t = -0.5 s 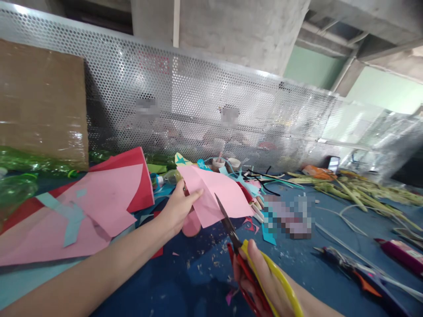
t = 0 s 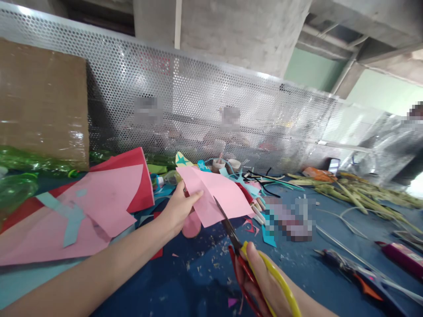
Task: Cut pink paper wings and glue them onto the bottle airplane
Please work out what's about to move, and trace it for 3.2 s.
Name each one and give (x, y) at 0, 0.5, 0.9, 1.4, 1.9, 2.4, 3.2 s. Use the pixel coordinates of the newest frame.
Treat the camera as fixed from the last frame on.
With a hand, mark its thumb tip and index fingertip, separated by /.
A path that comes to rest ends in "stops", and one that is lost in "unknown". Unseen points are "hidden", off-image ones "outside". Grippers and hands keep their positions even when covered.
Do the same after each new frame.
scissors with red and yellow handles: (241, 254) (241, 245) (245, 243) (245, 243) (245, 242) (243, 240) (241, 228)
left hand: (203, 190)/(197, 179) (214, 196)/(206, 182) (217, 198)/(208, 184) (218, 198)/(207, 183) (219, 198)/(207, 183) (218, 198)/(207, 182) (211, 187)/(207, 180)
right hand: (234, 243)/(238, 283) (239, 231)/(238, 269) (239, 233)/(235, 263) (247, 226)/(239, 267) (249, 233)/(243, 268) (243, 231)/(247, 269) (237, 223)/(239, 257)

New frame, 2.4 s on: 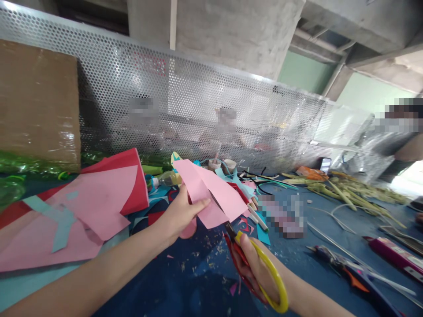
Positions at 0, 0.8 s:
scissors with red and yellow handles: (237, 240) (235, 227)
left hand: (213, 198)/(201, 183) (205, 187)/(202, 180)
right hand: (237, 230)/(241, 268) (230, 223)/(232, 256)

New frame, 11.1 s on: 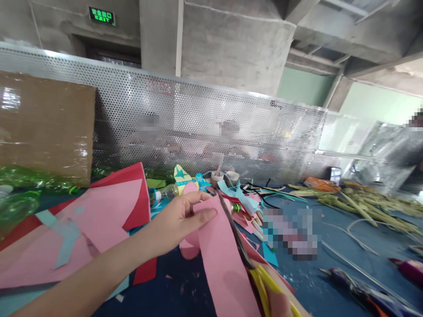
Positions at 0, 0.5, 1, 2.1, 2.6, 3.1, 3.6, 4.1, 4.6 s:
pink paper sheet: (248, 247) (246, 245) (181, 168) hidden (146, 205) stops
pink paper strip: (225, 260) (228, 260) (166, 182) hidden (217, 285) (215, 247) (226, 309) (238, 308) (240, 311)
scissors with red and yellow handles: hidden (248, 258) (272, 226) (277, 262) (278, 258) stops
left hand: (217, 211)/(217, 214) (223, 217)/(223, 218) (159, 152)/(155, 152) unknown

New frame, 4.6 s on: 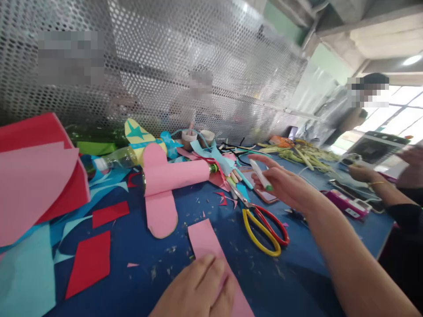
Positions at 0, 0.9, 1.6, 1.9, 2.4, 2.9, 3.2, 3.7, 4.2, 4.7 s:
pink paper strip: (221, 277) (225, 280) (225, 280) (225, 280) (225, 280) (225, 280) (225, 280) (224, 280) (215, 282) (214, 286)
white marker with green end: (261, 176) (217, 222) (217, 226) (217, 223) (224, 216) (229, 212) (232, 213) (254, 184) (254, 180) (248, 186)
left hand: (217, 289)/(229, 282) (213, 291)/(223, 263) (213, 287)/(222, 259) (208, 288)/(223, 261) (205, 290)/(226, 269) (218, 299)/(235, 276) (217, 296)/(232, 271) (216, 287)/(229, 274) outside/(234, 305) outside/(227, 295)
right hand: (256, 172)/(246, 163) (203, 217)/(216, 221) (203, 222)/(215, 225) (203, 219)/(216, 223) (211, 211)/(221, 216) (216, 209)/(227, 212) (220, 210)/(231, 213) (242, 173)/(252, 184) (242, 171)/(254, 182) (238, 173)/(244, 186)

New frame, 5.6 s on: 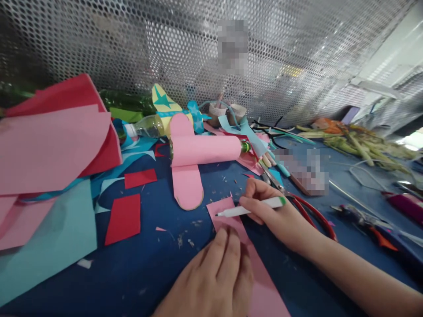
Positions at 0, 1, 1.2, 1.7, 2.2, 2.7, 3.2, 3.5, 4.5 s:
pink paper strip: (248, 262) (248, 262) (248, 262) (248, 262) (248, 262) (248, 262) (248, 262) (238, 253) (232, 257)
scissors with red and yellow handles: (294, 201) (294, 201) (294, 201) (294, 201) (294, 201) (294, 201) (294, 201) (294, 201) (315, 167)
white marker with green end: hidden hidden hidden hidden hidden hidden (355, 169) (345, 176) (345, 176)
left hand: (237, 276)/(245, 254) (233, 273)/(240, 243) (234, 273)/(243, 248) (234, 273)/(246, 253) (232, 274)/(244, 255) (231, 271)/(243, 252) (231, 264)/(239, 245) (231, 268)/(223, 225) (223, 234)/(233, 180)
right hand: (238, 198)/(253, 207) (235, 203)/(250, 212) (236, 200)/(252, 210) (239, 194)/(255, 203) (251, 194)/(266, 201) (270, 173)/(285, 185) (300, 180)/(290, 172) (294, 188)/(295, 191) (314, 185)/(306, 184)

